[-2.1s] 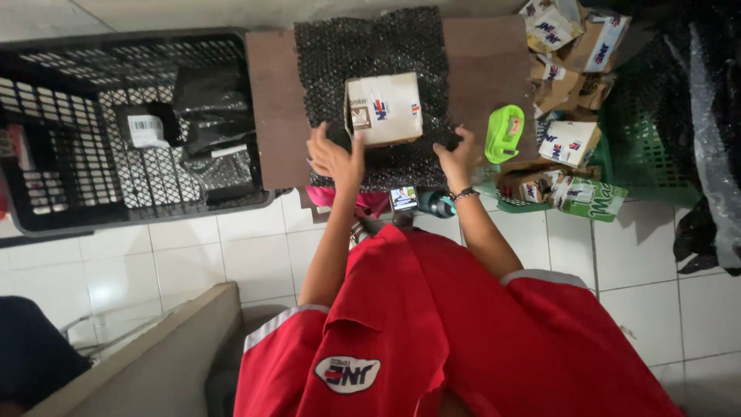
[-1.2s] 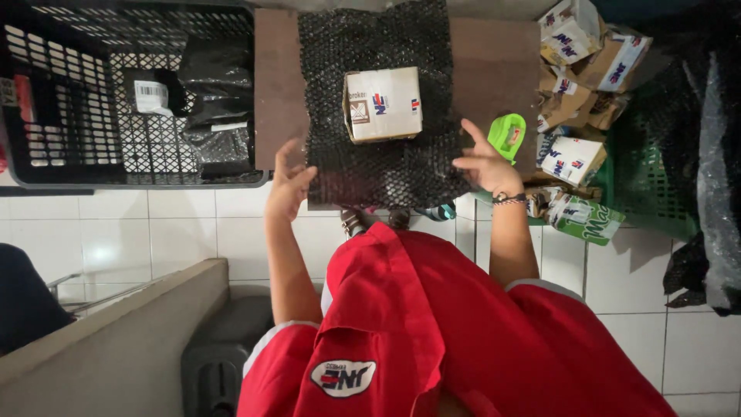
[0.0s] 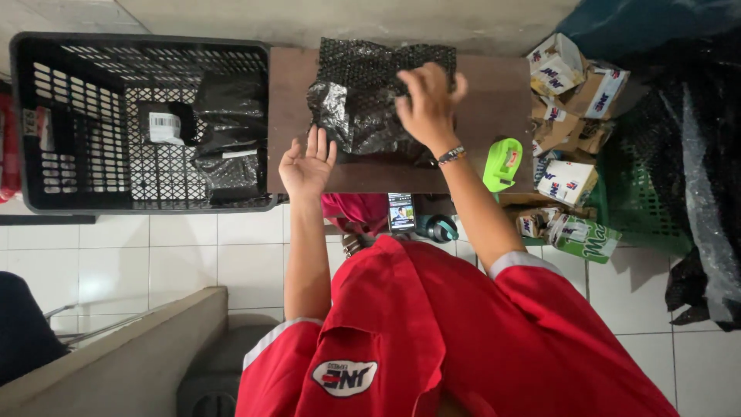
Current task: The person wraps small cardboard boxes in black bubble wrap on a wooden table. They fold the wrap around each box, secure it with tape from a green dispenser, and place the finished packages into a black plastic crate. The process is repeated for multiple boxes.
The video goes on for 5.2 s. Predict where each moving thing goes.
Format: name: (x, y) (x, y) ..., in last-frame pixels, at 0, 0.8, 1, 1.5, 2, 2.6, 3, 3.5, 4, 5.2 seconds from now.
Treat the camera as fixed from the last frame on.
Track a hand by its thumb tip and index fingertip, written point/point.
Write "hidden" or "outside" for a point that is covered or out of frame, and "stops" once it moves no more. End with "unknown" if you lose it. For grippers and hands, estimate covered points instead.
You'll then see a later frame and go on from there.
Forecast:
black bubble wrap sheet: (380, 102) (382, 116) (377, 131) (385, 136) (381, 139) (391, 154) (391, 154) (391, 150) (412, 147) (439, 140)
left hand: (297, 146)/(295, 135) (302, 138)/(308, 126) (409, 174)/(409, 151) (420, 184)/(422, 151) (421, 190)/(420, 140) (418, 187)/(403, 152) (417, 179)/(398, 134) (407, 185)/(390, 129) (437, 180)/(422, 131) (451, 173)/(443, 123)
right hand: (402, 98)/(404, 75) (389, 125)/(397, 104) (393, 137)/(397, 124) (394, 91)/(393, 74) (399, 103)/(404, 93) (407, 151)/(397, 146) (411, 151)/(401, 146) (408, 147)/(410, 138) (451, 140)/(457, 139) (500, 176)/(500, 178)

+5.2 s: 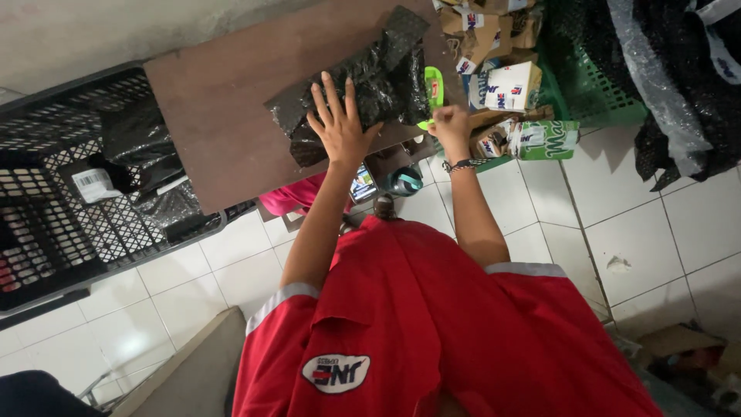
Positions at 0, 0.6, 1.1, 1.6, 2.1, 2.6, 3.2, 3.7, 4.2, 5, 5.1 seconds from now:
black bubble wrap sheet: (353, 98) (358, 95) (363, 90) (364, 92) (365, 96) (358, 98) (359, 100) (348, 86) (306, 89) (314, 94) (313, 91)
left hand: (379, 127)/(348, 80) (382, 124)/(350, 74) (387, 127)/(355, 78) (389, 130)/(358, 82) (391, 130)/(359, 87) (387, 133)/(355, 93) (384, 136)/(353, 82) (354, 147)/(297, 85) (327, 157)/(266, 98) (329, 160)/(276, 111) (330, 161)/(277, 110)
right hand: (435, 112)/(436, 113) (435, 119)/(437, 118) (441, 121)/(472, 100) (443, 126)/(462, 116) (414, 157)/(434, 140) (368, 88)/(384, 73) (385, 108)/(406, 84) (404, 109)/(410, 96) (382, 126)/(355, 92) (337, 134)/(349, 124) (335, 113)/(346, 103)

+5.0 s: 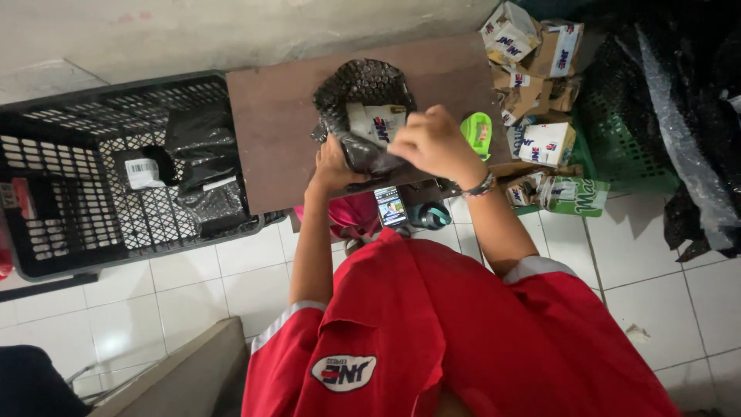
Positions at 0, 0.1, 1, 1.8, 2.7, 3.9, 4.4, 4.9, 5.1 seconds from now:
black bubble wrap sheet: (365, 118) (364, 116) (375, 115) (370, 129) (368, 122) (386, 130) (422, 130) stops
left hand: (367, 180)/(328, 129) (368, 181)/(329, 127) (382, 173)/(332, 106) (380, 137)/(367, 134) (369, 129)/(377, 116) (395, 166)/(388, 126) (424, 170)/(423, 133) stops
right hand: (391, 151)/(404, 144) (396, 131)/(406, 124) (422, 146)/(425, 102) (393, 137)/(399, 119) (377, 83)/(374, 76) (407, 149)/(401, 137) (483, 153)/(483, 156) (478, 149)/(477, 152) (478, 149)/(478, 153)

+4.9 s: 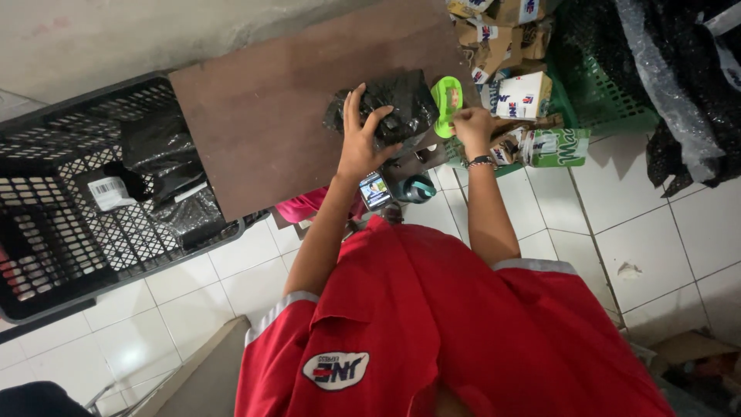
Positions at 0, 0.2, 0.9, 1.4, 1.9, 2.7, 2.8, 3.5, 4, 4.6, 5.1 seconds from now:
black bubble wrap sheet: (388, 108) (386, 107) (386, 102) (387, 101) (388, 110) (381, 110) (381, 110) (386, 105) (376, 118) (365, 106) (362, 109)
left hand: (398, 147)/(389, 108) (397, 146)/(389, 107) (396, 143)/(387, 104) (397, 140)/(386, 100) (399, 145)/(389, 107) (398, 149)/(388, 109) (398, 149)/(387, 108) (390, 148)/(348, 102) (337, 100)/(337, 88) (355, 150)/(339, 101) (375, 167)/(337, 100)
right hand: (455, 114)/(454, 117) (455, 114)/(456, 118) (457, 127)/(498, 102) (453, 131)/(472, 111) (432, 121)/(453, 111) (402, 125)/(418, 112) (401, 126)/(420, 113) (408, 146)/(422, 107) (422, 111)/(425, 96) (385, 125)/(395, 76) (398, 103)/(393, 90)

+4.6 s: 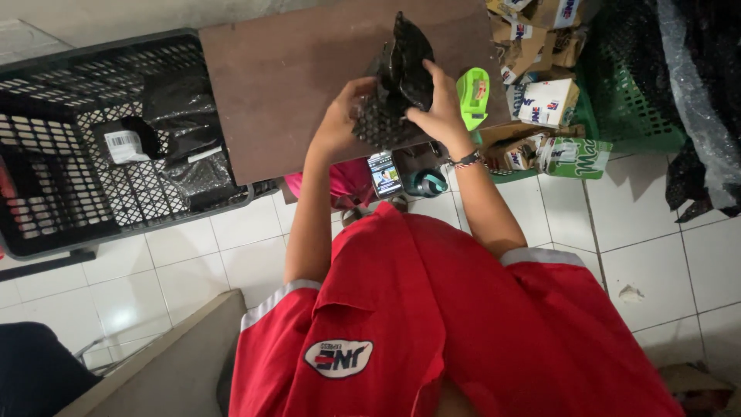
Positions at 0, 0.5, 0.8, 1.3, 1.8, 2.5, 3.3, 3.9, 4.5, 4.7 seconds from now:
black bubble wrap sheet: (394, 87) (389, 89) (399, 88) (391, 89) (393, 82) (400, 86) (379, 74) (381, 79) (388, 81) (382, 80)
left hand: (378, 129)/(368, 78) (393, 152)/(366, 77) (397, 156)/(351, 70) (397, 146)/(348, 68) (394, 147)/(361, 74) (382, 143)/(339, 76) (379, 111)/(352, 75) (379, 99)/(368, 102) (381, 85)/(341, 48) (381, 75)/(341, 31)
right hand: (410, 110)/(427, 61) (428, 88)/(425, 74) (442, 80)/(441, 54) (443, 59)/(437, 21) (366, 120)/(353, 46) (438, 123)/(451, 61) (399, 118)/(411, 70) (400, 96)/(407, 88) (376, 27)/(377, 12) (377, 38)/(380, 34)

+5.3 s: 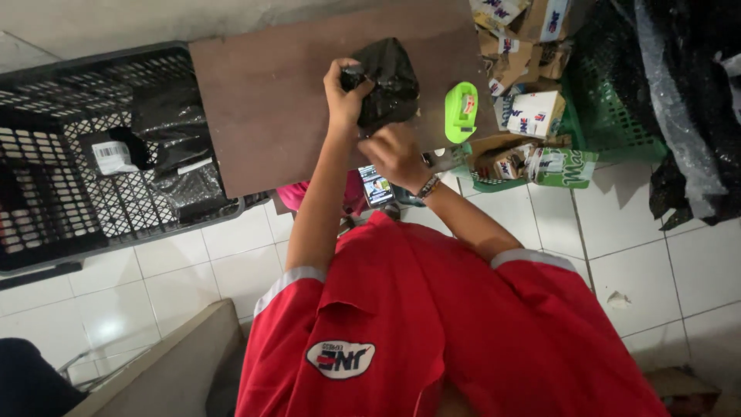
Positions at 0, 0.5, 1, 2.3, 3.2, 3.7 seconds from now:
black bubble wrap sheet: (384, 83) (383, 83) (387, 87) (402, 91) (407, 92) (377, 85)
left hand: (370, 81)/(357, 66) (376, 82)/(359, 63) (371, 92)/(374, 76) (407, 134)/(391, 102) (404, 149)/(371, 64) (366, 109)/(317, 70)
right hand: (365, 141)/(365, 141) (385, 82)/(400, 39) (403, 85)/(398, 70) (418, 101)/(423, 107) (448, 119)/(458, 92) (432, 114)/(452, 71)

